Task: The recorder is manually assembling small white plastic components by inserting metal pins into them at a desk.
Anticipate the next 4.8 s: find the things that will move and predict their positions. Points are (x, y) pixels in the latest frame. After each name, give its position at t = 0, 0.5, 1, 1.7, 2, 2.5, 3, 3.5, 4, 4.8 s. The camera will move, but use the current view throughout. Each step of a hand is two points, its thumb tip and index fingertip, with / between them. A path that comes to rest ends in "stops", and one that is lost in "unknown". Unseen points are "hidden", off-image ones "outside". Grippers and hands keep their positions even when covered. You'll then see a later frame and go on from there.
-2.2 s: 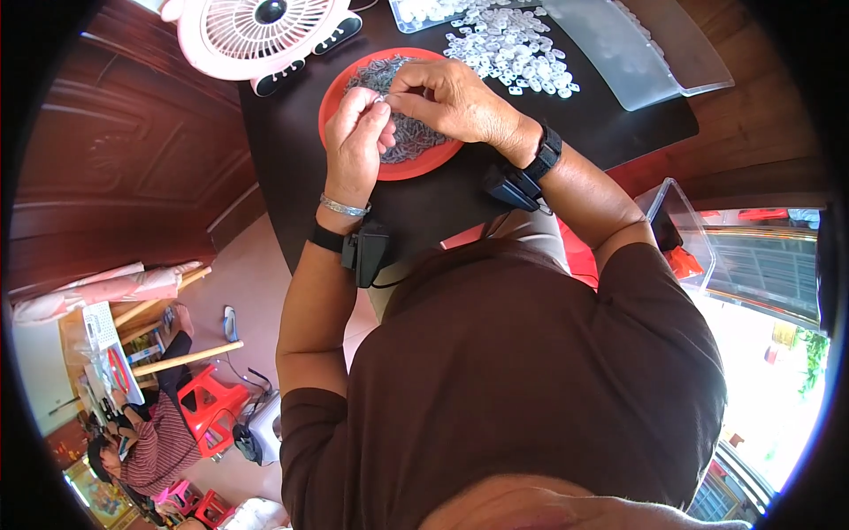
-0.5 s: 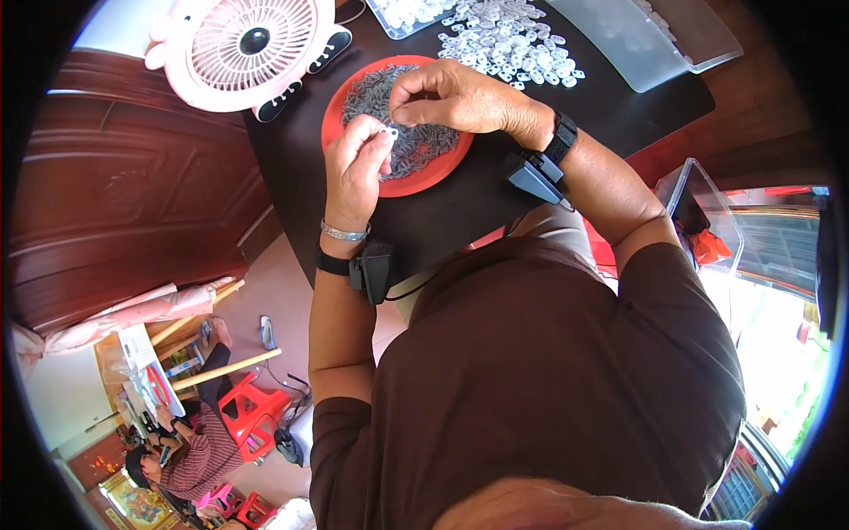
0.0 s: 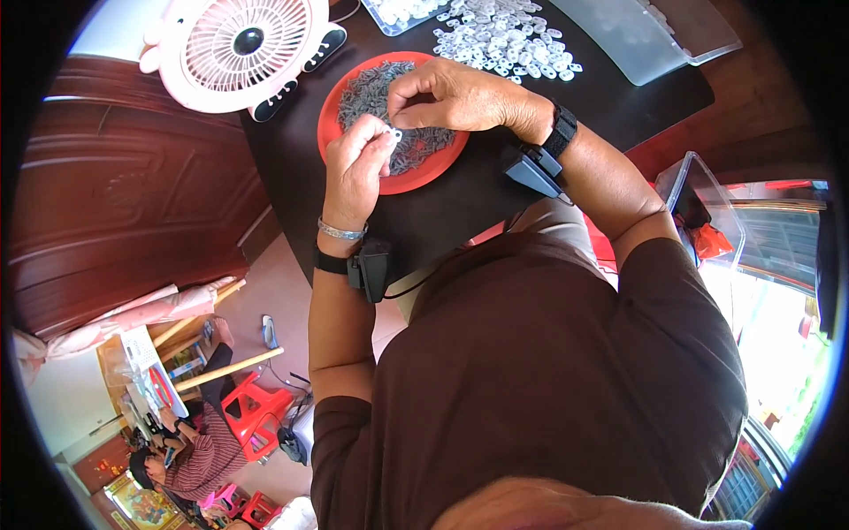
white plastic plate with holes: (395, 134) (398, 135) (402, 138) (403, 139) (395, 135) (367, 125) (364, 126) (376, 128) (387, 129) (391, 132)
left hand: (389, 133)/(390, 148) (394, 138)/(393, 148) (397, 139)/(395, 150) (398, 137)/(395, 151) (393, 135)/(391, 147) (366, 126)/(369, 139) (361, 127)/(365, 139) (372, 130)/(372, 142) (384, 132)/(384, 144) (387, 137)/(385, 148)
right hand: (397, 122)/(402, 123) (402, 122)/(406, 122) (402, 127)/(409, 127) (405, 129)/(417, 127) (402, 121)/(409, 124) (411, 137)/(403, 128) (397, 137)/(396, 130) (388, 103)/(388, 106) (384, 114)/(387, 120) (390, 115)/(395, 120)

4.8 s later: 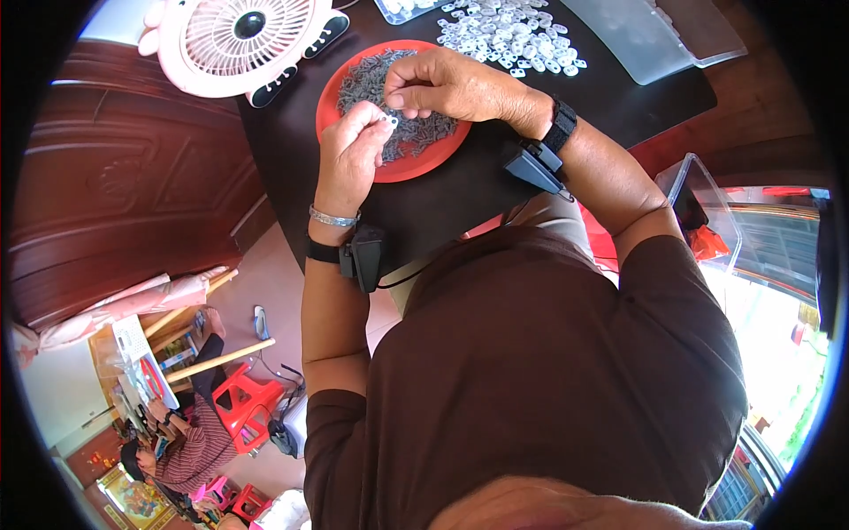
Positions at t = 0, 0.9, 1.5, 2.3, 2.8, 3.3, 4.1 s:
white plastic plate with holes: (390, 121) (387, 118) (381, 113) (388, 115) (390, 113) (376, 108) (377, 116)
white plastic plate with holes: hidden hidden hidden hidden (480, 30) (378, 99) (382, 93)
left hand: (386, 125)/(384, 136) (382, 121)/(381, 134) (377, 115)/(379, 127) (384, 118)/(379, 128) (385, 115)/(385, 129) (368, 108)/(385, 113) (368, 117)/(376, 129)
right hand: (390, 103)/(395, 108) (386, 101)/(400, 100) (432, 25)/(435, 20) (512, 43)/(517, 42) (486, 33)/(479, 26) (384, 94)/(369, 90) (391, 88)/(374, 85)

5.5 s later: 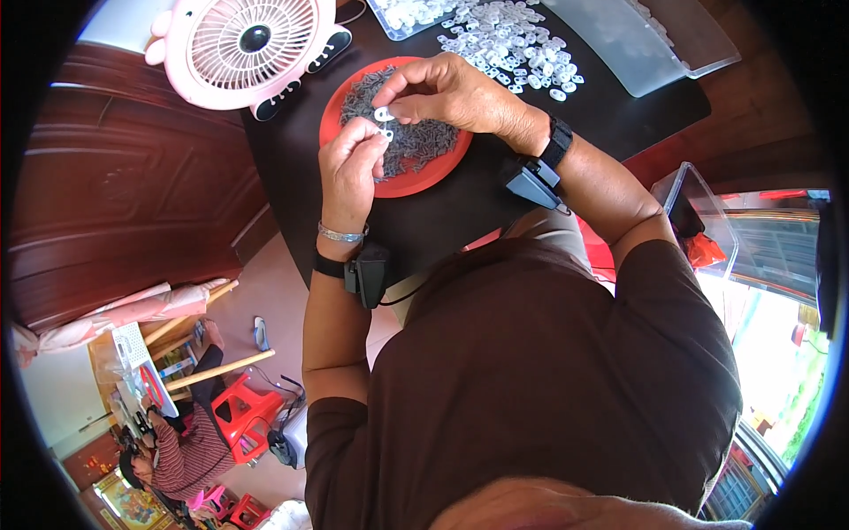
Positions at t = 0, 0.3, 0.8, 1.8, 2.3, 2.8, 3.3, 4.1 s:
white plastic plate with holes: (383, 114) (385, 103) (382, 117) (380, 123) (377, 131) (376, 142) (374, 145) (371, 134)
right hand: (392, 110)/(380, 107) (394, 101)/(381, 98) (392, 113)/(380, 110) (389, 151)/(373, 122) (386, 160)/(371, 128) (384, 171)/(368, 138) (382, 172)/(369, 139) (380, 151)/(371, 131)

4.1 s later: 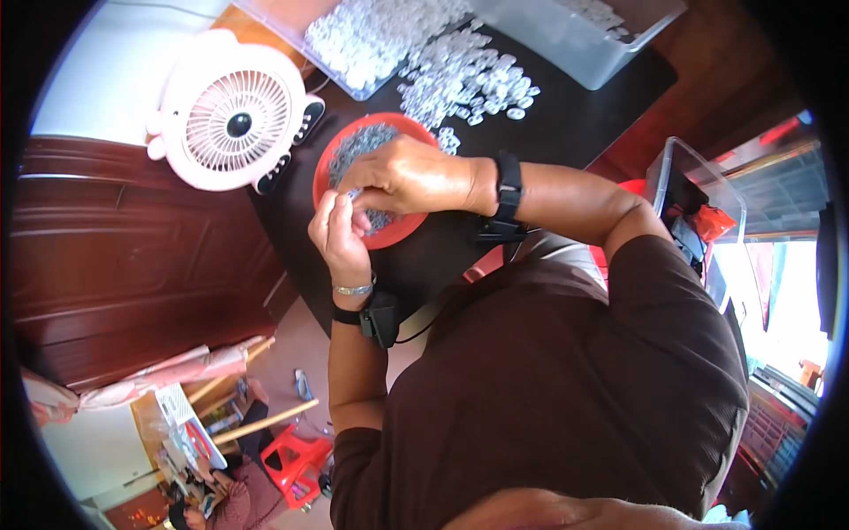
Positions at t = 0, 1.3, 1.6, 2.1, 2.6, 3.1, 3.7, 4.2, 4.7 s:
left hand: (337, 194)/(358, 207) (326, 173)/(341, 182) (324, 172)/(338, 180) (335, 179)/(349, 188) (335, 178)/(350, 190) (332, 176)/(349, 186) (330, 178)/(356, 181) (355, 181)/(370, 185) (343, 180)/(362, 188)
right hand: (363, 207)/(350, 191) (737, 220)/(739, 216) (736, 221)/(738, 220) (616, 146)/(611, 132) (448, 129)/(445, 120) (427, 82)/(430, 75) (352, 184)/(340, 177) (372, 188)/(357, 182) (367, 173)/(354, 164)

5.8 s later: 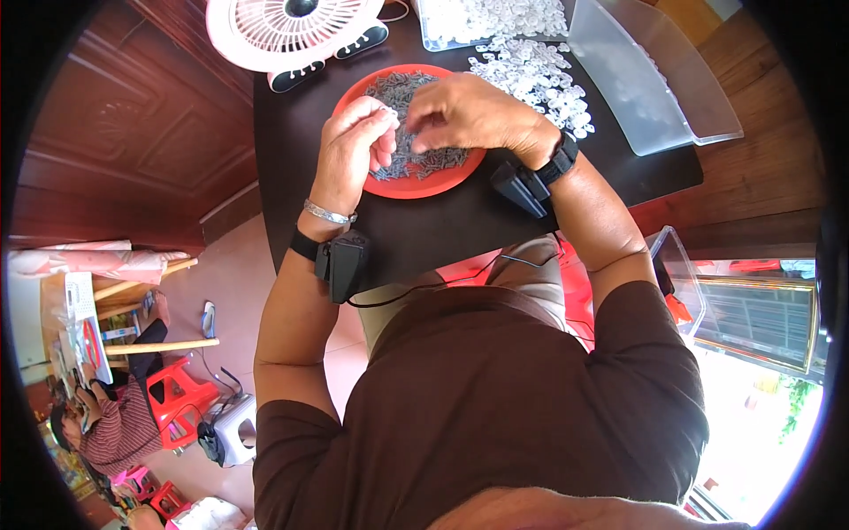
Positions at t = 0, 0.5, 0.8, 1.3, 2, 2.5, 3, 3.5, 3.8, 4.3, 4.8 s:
white plastic plate with holes: (389, 113) (376, 108) (381, 110) (389, 114) (380, 112) (384, 113) (370, 108) (370, 109) (370, 108) (387, 117) (393, 124)
small grey metal pin: hidden hidden hidden (404, 97) (394, 105) (397, 114) hidden hidden hidden hidden hidden
right hand: (420, 142)/(416, 127) (423, 140)/(423, 132) (421, 137)/(420, 127) (404, 87)/(405, 95) (404, 106)/(397, 102) (405, 120)/(397, 109) (404, 115)/(402, 109) (411, 156)/(403, 144) (399, 135)/(399, 123) (407, 100)/(393, 96) (405, 115)/(393, 101)

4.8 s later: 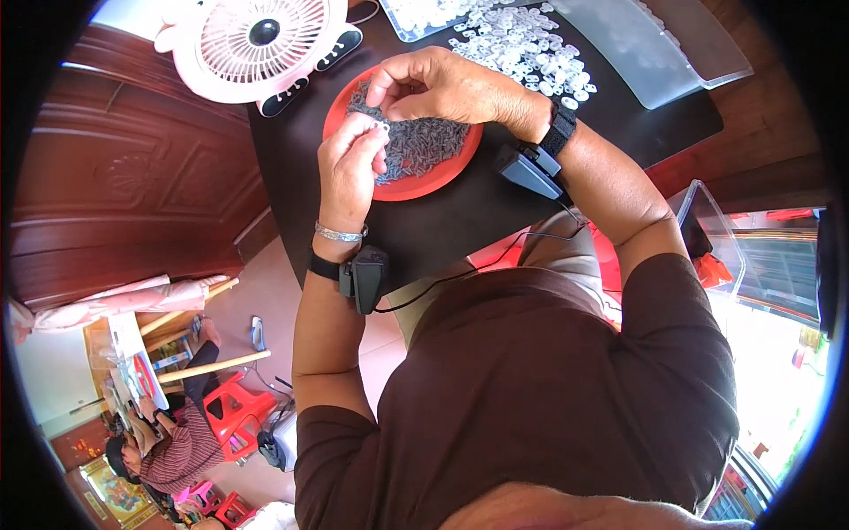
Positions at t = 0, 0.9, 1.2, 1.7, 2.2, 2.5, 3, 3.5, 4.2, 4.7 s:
white plastic plate with holes: (382, 127) (391, 130) (394, 131) (366, 123) (365, 122) (370, 122) (372, 123) (376, 123) (365, 120) (358, 118)
white plastic plate with holes: hidden hidden hidden hidden hidden hidden hidden hidden (387, 89) (374, 119)
right hand: (390, 116)/(375, 106) (391, 123)/(380, 117) (392, 123)/(386, 119) (409, 61)/(406, 54) (485, 18)/(480, 16) (495, 14)/(484, 5) (487, 20)/(473, 9) (486, 24)/(475, 19) (396, 88)/(378, 81) (386, 127)/(366, 115)

